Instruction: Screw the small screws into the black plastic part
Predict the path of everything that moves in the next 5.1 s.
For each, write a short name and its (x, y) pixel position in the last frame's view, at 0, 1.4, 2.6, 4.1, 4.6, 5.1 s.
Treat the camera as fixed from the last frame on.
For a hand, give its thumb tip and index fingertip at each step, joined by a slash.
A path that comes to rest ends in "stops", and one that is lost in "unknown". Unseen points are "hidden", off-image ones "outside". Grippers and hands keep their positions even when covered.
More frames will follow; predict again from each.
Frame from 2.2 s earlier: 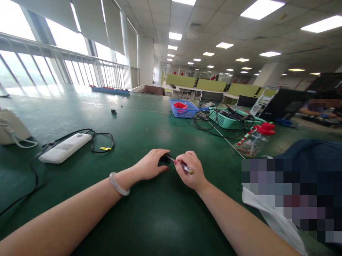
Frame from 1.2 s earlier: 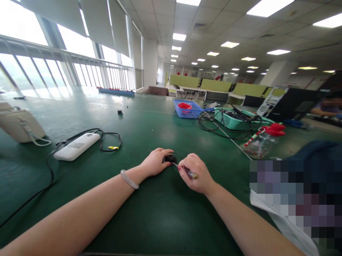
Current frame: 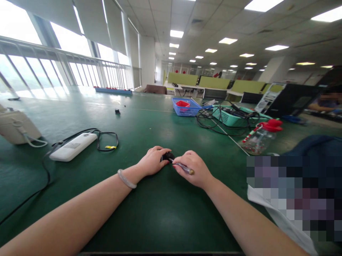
slim silver screwdriver: (181, 166) (185, 155) (190, 152) (186, 154) (186, 154) (174, 164)
right hand: (175, 166)/(174, 166) (181, 156)/(181, 158) (189, 148)/(186, 154) (184, 151)/(183, 152) (182, 154)/(186, 145) (174, 167)/(170, 157)

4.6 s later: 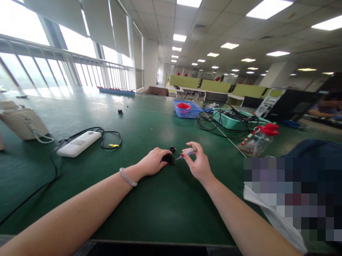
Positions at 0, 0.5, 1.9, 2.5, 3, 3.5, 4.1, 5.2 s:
slim silver screwdriver: (185, 154) (174, 162) (193, 146) (185, 148) (192, 151) (193, 152) (189, 153) (188, 154)
black plastic housing: (168, 159) (166, 159) (168, 159) (168, 159) (168, 165) (133, 172) (71, 182) (70, 184)
black plastic frame cover: hidden hidden (167, 149) hidden hidden hidden hidden (79, 170)
left hand: (167, 163)/(172, 154) (168, 164)/(171, 155) (162, 153)/(167, 144) (162, 153)/(161, 153) (176, 169)/(177, 160) (140, 194)/(155, 192) (83, 180)/(90, 185) (66, 176)/(74, 169)
right hand: (182, 154)/(186, 145) (174, 165)/(170, 155) (196, 146)/(198, 144) (188, 147)/(188, 146) (200, 143)/(201, 145) (200, 144)/(201, 145) (195, 145)/(196, 146) (193, 146)/(194, 146)

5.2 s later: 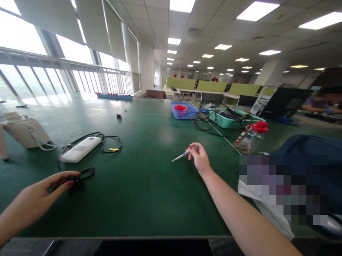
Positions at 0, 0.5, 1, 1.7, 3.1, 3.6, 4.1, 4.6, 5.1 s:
slim silver screwdriver: (185, 154) (184, 155) (185, 155) (184, 155) (183, 156) (185, 153) (176, 158) (171, 166) (164, 173)
black plastic housing: (76, 187) (76, 187) (75, 187) (73, 186) hidden (159, 166) (164, 156) stops
left hand: (71, 180)/(78, 174) (74, 172)/(81, 167) unknown
right hand: (190, 146)/(191, 146) (190, 147)/(191, 147) (190, 146)/(191, 147) (189, 146)/(190, 146) (187, 147)/(188, 147) (187, 148)/(188, 147) (177, 160)/(176, 158) (170, 168)/(167, 167) (162, 182)/(161, 180)

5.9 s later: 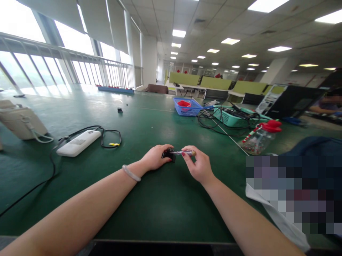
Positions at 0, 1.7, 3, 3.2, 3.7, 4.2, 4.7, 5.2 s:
slim silver screwdriver: (183, 153) hidden (182, 155) (185, 154) (178, 157) (176, 157) (187, 147) (185, 150)

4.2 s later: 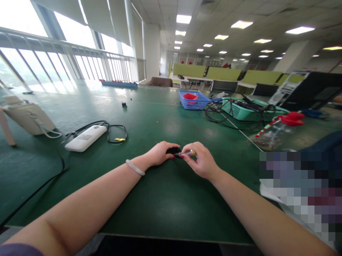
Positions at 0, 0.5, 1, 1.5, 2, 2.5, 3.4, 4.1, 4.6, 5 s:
slim silver screwdriver: (185, 154) (197, 143) (194, 146) (209, 141) (212, 142) (203, 142) stops
black plastic housing: (174, 151) (176, 152) (175, 152) (175, 151) (175, 151) (177, 153) (165, 171) (86, 183) (88, 187) (88, 187)
black plastic frame cover: hidden hidden hidden (174, 143) (168, 148) hidden hidden hidden (76, 186) hidden
small black and metal insert: (193, 150) (193, 150) (193, 150) (193, 150) (194, 150) (185, 150) (171, 173) (101, 177) (80, 170) (80, 175)
left hand: (174, 157)/(181, 147) (175, 156)/(180, 147) (175, 155)/(180, 146) (171, 145)/(176, 137) (162, 149)/(172, 144) (182, 158)/(185, 144) (171, 176)/(172, 170) (100, 181)/(104, 174) (77, 174)/(87, 161) (72, 180)/(85, 164)
right hand: (182, 154)/(184, 155) (200, 139)/(198, 144) (196, 141)/(195, 146) (218, 132)/(215, 138) (217, 132)/(215, 138) (206, 135)/(205, 139) (209, 137)/(209, 140) (211, 136)/(211, 139) stops

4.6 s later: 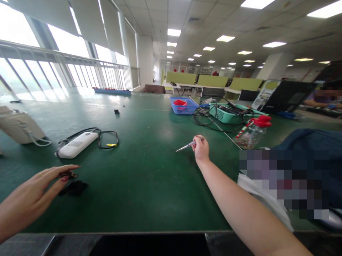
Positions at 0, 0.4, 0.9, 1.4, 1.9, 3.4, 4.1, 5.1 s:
slim silver screwdriver: (189, 145) (188, 145) (188, 145) (188, 145) (188, 145) (187, 146) (182, 146) (167, 163)
black plastic housing: (76, 188) (76, 188) (76, 188) (76, 188) (76, 188) (137, 172) (164, 150) (164, 151)
black plastic frame cover: (65, 191) hidden hidden hidden (67, 180) (138, 169) hidden hidden
small black and metal insert: (70, 175) (70, 180) (74, 183) (77, 187) (77, 187) hidden hidden hidden
left hand: (67, 179)/(77, 166) (62, 185)/(75, 169) (74, 192)/(86, 177) unknown
right hand: (195, 136)/(195, 140) (193, 136)/(193, 141) (193, 136)/(193, 141) (192, 136)/(192, 141) (192, 136)/(192, 141) (192, 136)/(191, 141) (187, 139)/(183, 146) (164, 162)/(164, 162)

